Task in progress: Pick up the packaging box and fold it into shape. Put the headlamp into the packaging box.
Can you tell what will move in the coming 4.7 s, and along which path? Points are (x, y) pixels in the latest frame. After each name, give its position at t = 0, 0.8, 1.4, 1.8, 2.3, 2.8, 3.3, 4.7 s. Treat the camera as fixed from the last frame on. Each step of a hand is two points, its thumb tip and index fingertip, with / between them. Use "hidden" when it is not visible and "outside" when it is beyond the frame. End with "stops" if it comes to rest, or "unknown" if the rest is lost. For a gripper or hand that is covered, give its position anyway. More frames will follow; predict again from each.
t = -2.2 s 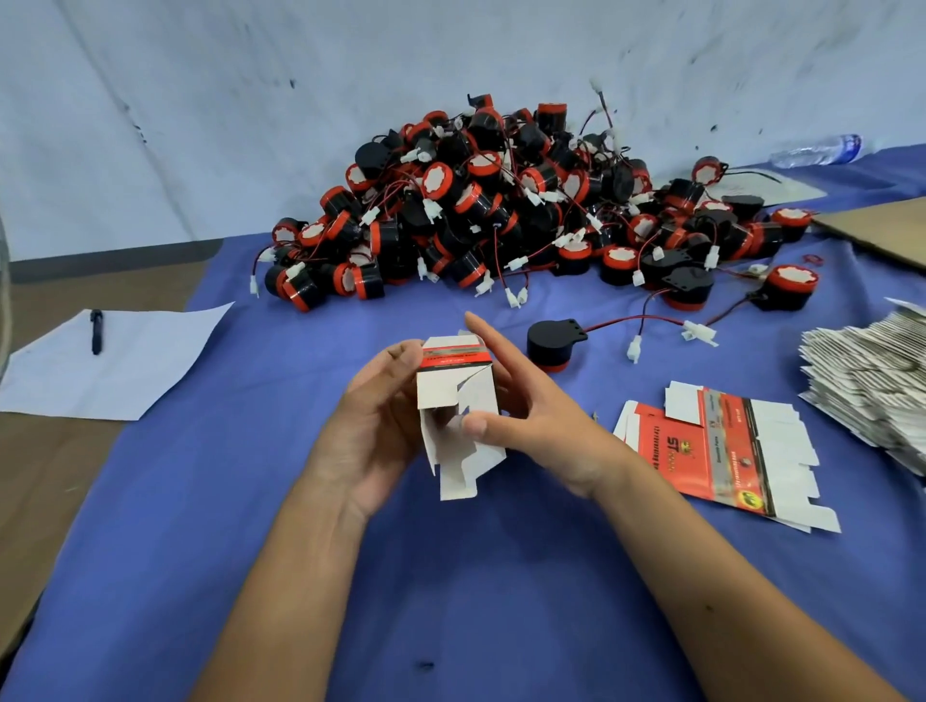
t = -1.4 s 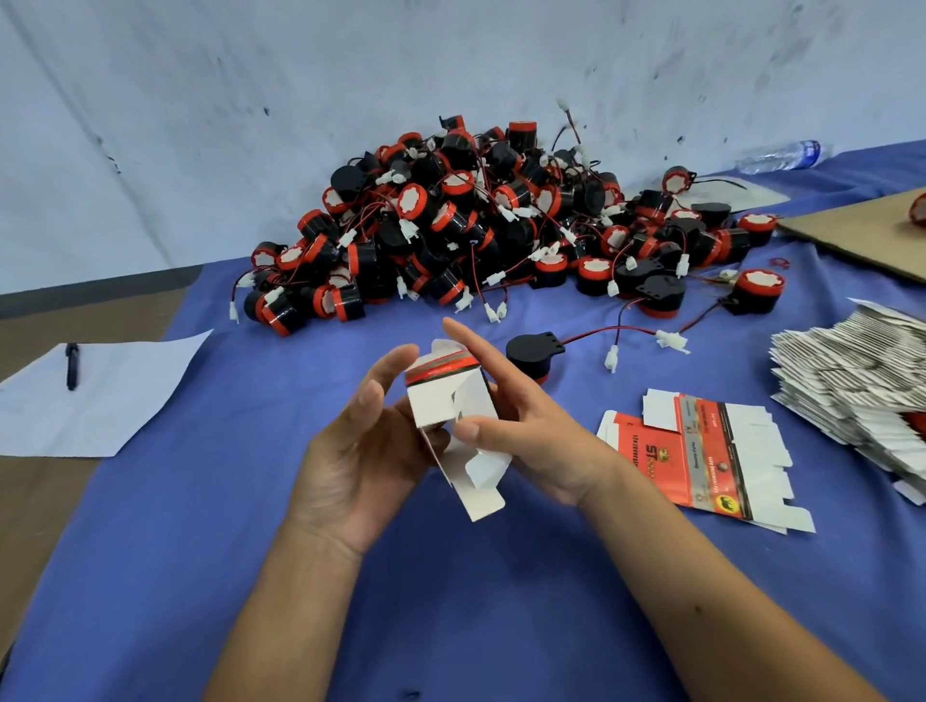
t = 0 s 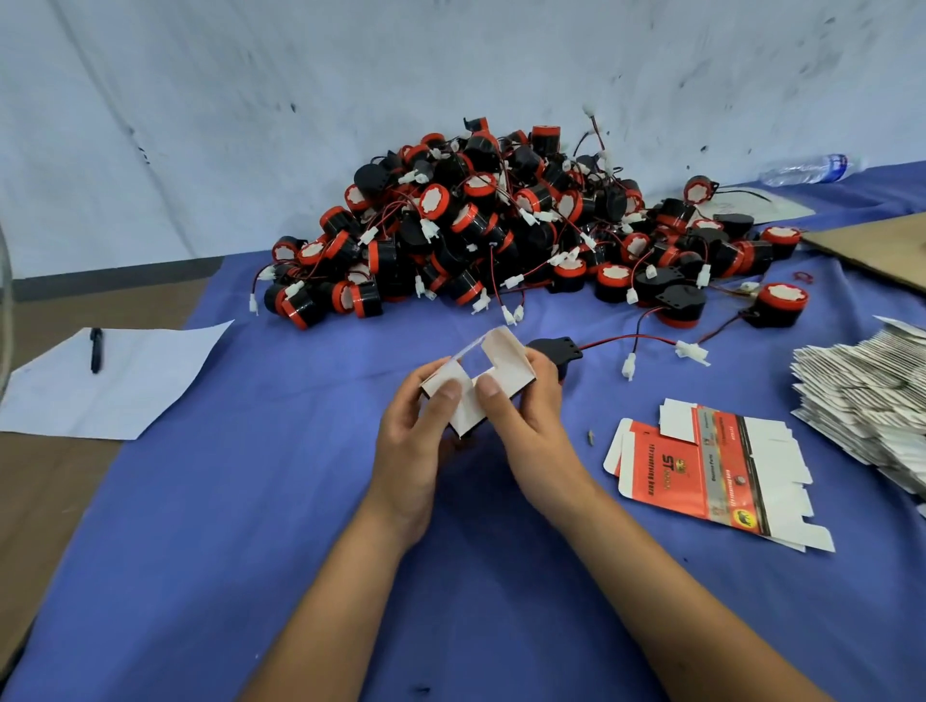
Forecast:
red packaging box: (477, 379) (437, 391) (451, 392) (475, 393) (453, 396) (455, 389) (429, 398) (438, 388)
black and red headlamp: (553, 356) (553, 356) (553, 356) (553, 356) (553, 356) (553, 356) (540, 362) (444, 402)
left hand: (459, 382)/(465, 365) (437, 403)/(454, 378) (424, 383)/(421, 327) (438, 383)/(456, 331) (415, 388)/(417, 338) (427, 370)/(453, 369) (395, 407)/(405, 395) (410, 399)/(421, 380)
right hand: (479, 379)/(487, 352) (432, 421)/(460, 395) (450, 397)/(457, 387) (465, 398)/(455, 373) (464, 389)/(455, 376) (470, 439)/(471, 427) (536, 383)/(529, 333) (435, 391)/(466, 385)

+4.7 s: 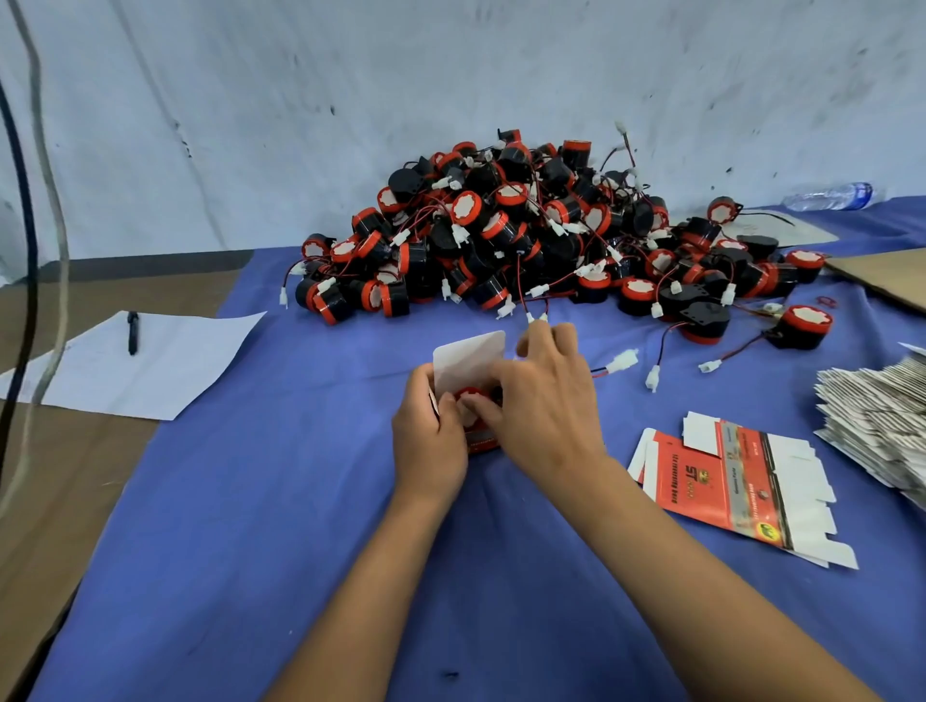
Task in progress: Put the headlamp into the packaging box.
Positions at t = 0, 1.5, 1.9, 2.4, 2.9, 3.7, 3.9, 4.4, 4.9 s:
red packaging box: (469, 388) (464, 381) (472, 383) (469, 369) (491, 436) (475, 386) (474, 391) (485, 422) (492, 427)
left hand: (440, 396)/(452, 379) (487, 401)/(472, 400) (492, 397)/(474, 395) (474, 407)/(471, 407) (502, 438)/(486, 405) (498, 443)/(476, 396) (492, 446)/(471, 392) (484, 444)/(468, 393) (465, 418)/(481, 397)
right hand: (467, 390)/(497, 386) (502, 379)/(487, 371) (513, 396)/(501, 392) (456, 391)/(478, 413) (481, 391)/(473, 400) (469, 417)/(490, 444) (480, 402)/(492, 420) (521, 386)/(510, 400) (528, 412)/(496, 406)

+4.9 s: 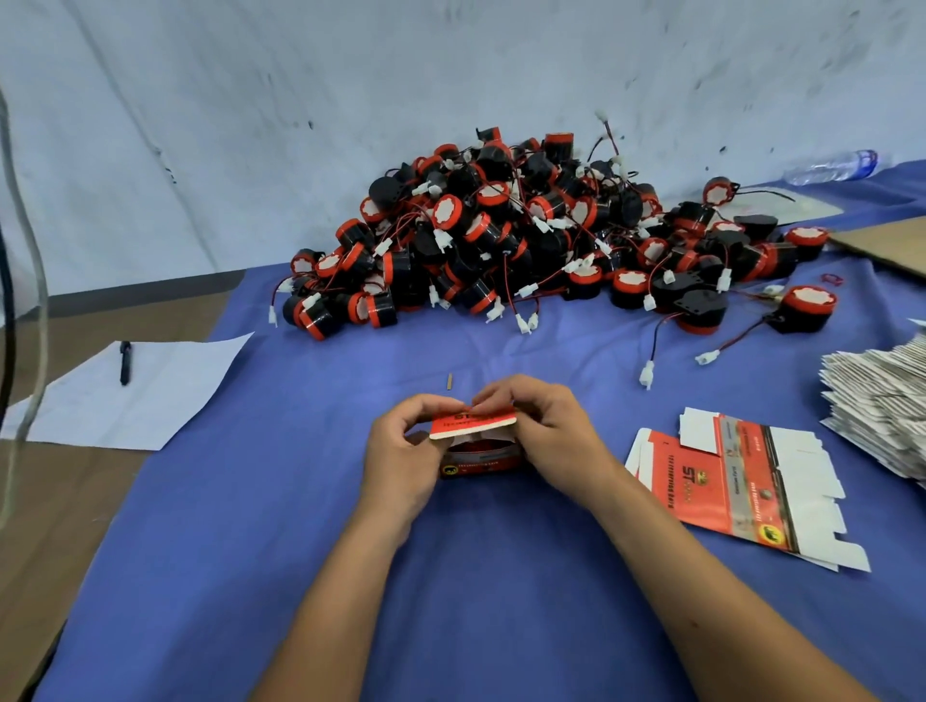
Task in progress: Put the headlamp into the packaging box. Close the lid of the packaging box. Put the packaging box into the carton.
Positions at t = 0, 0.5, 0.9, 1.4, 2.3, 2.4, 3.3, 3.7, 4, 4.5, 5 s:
red packaging box: (477, 439) (476, 433) (471, 433) (470, 423) (469, 420) (469, 418) hidden hidden hidden hidden hidden
red packaging box: (748, 483) (748, 483) (748, 483) (748, 483) (748, 483) (748, 483) (748, 483) (748, 483) (748, 483) (714, 504) (672, 362)
left hand: (450, 430)/(464, 408) (465, 456)/(461, 432) (465, 469)/(462, 397) (471, 463)/(449, 385) (452, 449)/(455, 427) (452, 449)/(455, 424) unknown
right hand: (514, 420)/(479, 416) (474, 454)/(481, 429) (478, 431)/(472, 409) (491, 421)/(457, 394) (498, 443)/(486, 431) (500, 446)/(483, 435) unknown

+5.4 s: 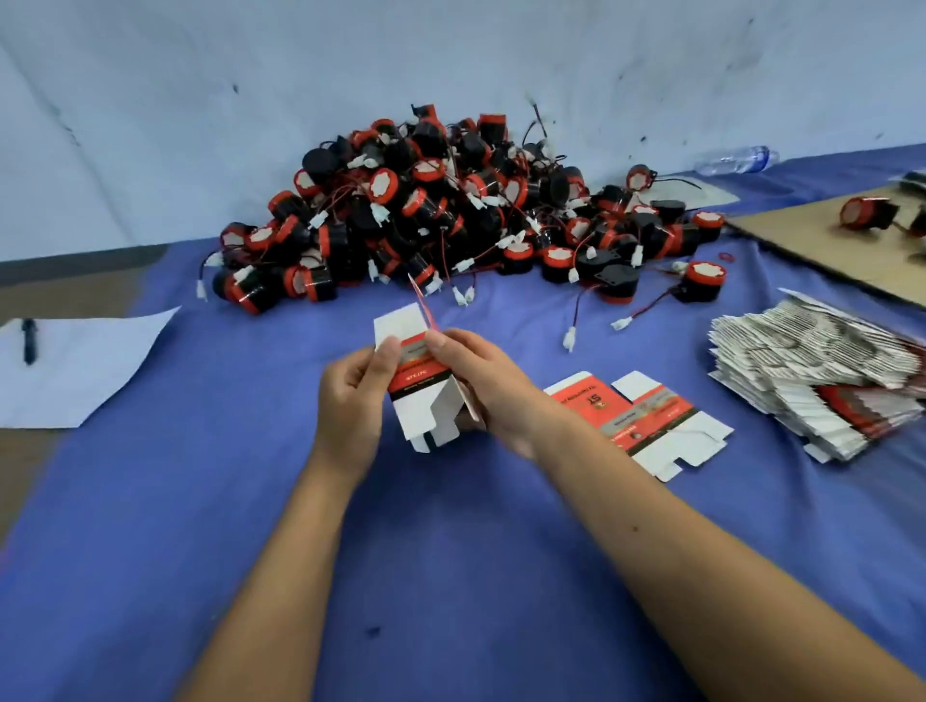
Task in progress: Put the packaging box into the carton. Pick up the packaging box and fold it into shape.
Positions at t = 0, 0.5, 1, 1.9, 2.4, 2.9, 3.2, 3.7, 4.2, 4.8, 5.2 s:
red packaging box: (421, 373) (403, 403) (461, 354) (407, 391) (413, 357) (378, 362) (419, 367) (420, 368) (430, 349) (435, 337) (442, 350)
left hand: (393, 337)/(429, 347) (383, 345)/(423, 363) (447, 371)/(432, 332) (408, 367)/(415, 369) (413, 360)/(396, 324) (371, 357)/(366, 315) (363, 338)/(373, 301) (377, 342)/(413, 317) (402, 344)/(414, 318) (404, 346)/(405, 328) (412, 349)/(385, 326)
right hand: (420, 341)/(425, 340) (393, 430)/(401, 324) (456, 321)/(460, 307) (418, 348)/(399, 329) (423, 371)/(432, 327) (379, 372)/(385, 351) (413, 360)/(416, 353) (405, 383)/(401, 351) (431, 381)/(429, 359) (448, 406)/(414, 392) (579, 332)/(575, 336)

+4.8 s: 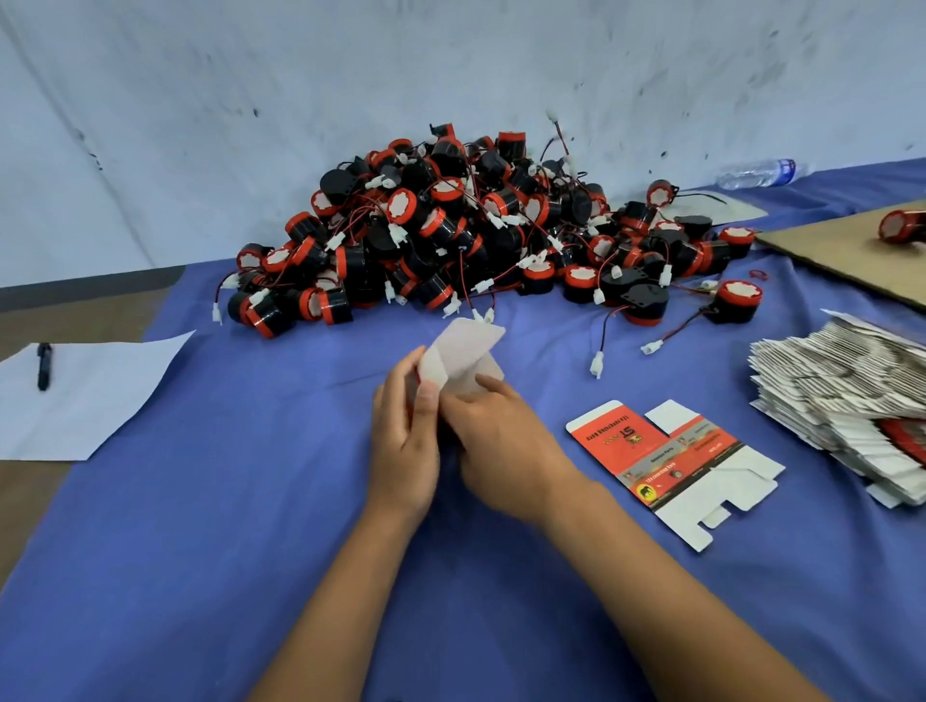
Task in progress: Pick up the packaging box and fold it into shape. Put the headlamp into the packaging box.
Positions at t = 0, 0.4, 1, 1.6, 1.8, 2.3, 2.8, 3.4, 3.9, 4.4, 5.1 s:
red packaging box: (462, 365) (468, 378) (446, 385) (397, 413) (402, 411) (424, 437) (416, 400) (410, 395) (414, 429) (413, 373) (409, 379)
black and red headlamp: (644, 302) (650, 299) (517, 358) (495, 389) (501, 359) (387, 382) (411, 422) (400, 435) (416, 375) (392, 415) (402, 433)
left hand: (429, 375)/(429, 355) (437, 378)/(408, 352) (377, 393)/(369, 384) (350, 372)/(353, 373) (384, 392)/(385, 379) (362, 380)/(395, 383) (379, 372)/(404, 395) (338, 381)/(385, 403) (339, 371)/(391, 410) (339, 371)/(405, 399) (387, 383)/(395, 403)
right hand: (475, 439)/(438, 423) (611, 356)/(607, 361) (586, 360)/(574, 338) (473, 418)/(485, 379) (497, 345)/(507, 341) (444, 372)/(477, 398) (425, 410)/(412, 390) (396, 445)/(423, 422) (440, 385)/(427, 342) (420, 456)/(367, 411) (447, 436)/(413, 434)

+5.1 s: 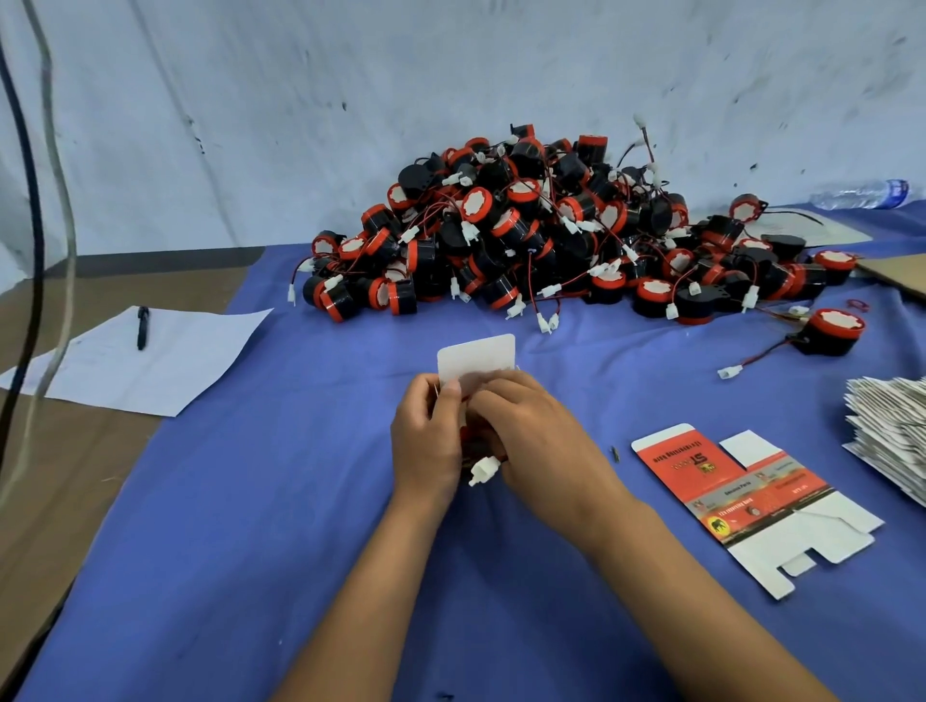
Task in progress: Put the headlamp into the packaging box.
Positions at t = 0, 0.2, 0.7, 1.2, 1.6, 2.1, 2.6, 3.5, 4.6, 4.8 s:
red packaging box: (475, 378) (488, 383) (499, 398) (507, 382) (500, 382) (509, 371) (513, 369) (514, 377) (522, 376) (522, 378)
black and red headlamp: (472, 431) (489, 408) (494, 402) (501, 409) (500, 406) hidden hidden hidden hidden hidden
left hand: (454, 379)/(458, 400) (486, 394)/(480, 396) (480, 398)/(469, 392) (494, 409)/(497, 399) (511, 400)/(498, 400) (519, 408)/(510, 395) (513, 411)/(510, 405) (516, 419)/(515, 400) (522, 446)/(519, 398) (525, 448)/(518, 396)
right hand: (509, 439)/(476, 432) (523, 437)/(491, 424) (548, 375)/(562, 404) (542, 409)/(529, 412) (531, 383)/(530, 393) (524, 400)/(511, 417) (502, 405)/(499, 425) (507, 401)/(491, 408) (513, 420)/(498, 427) (521, 407)/(509, 434)

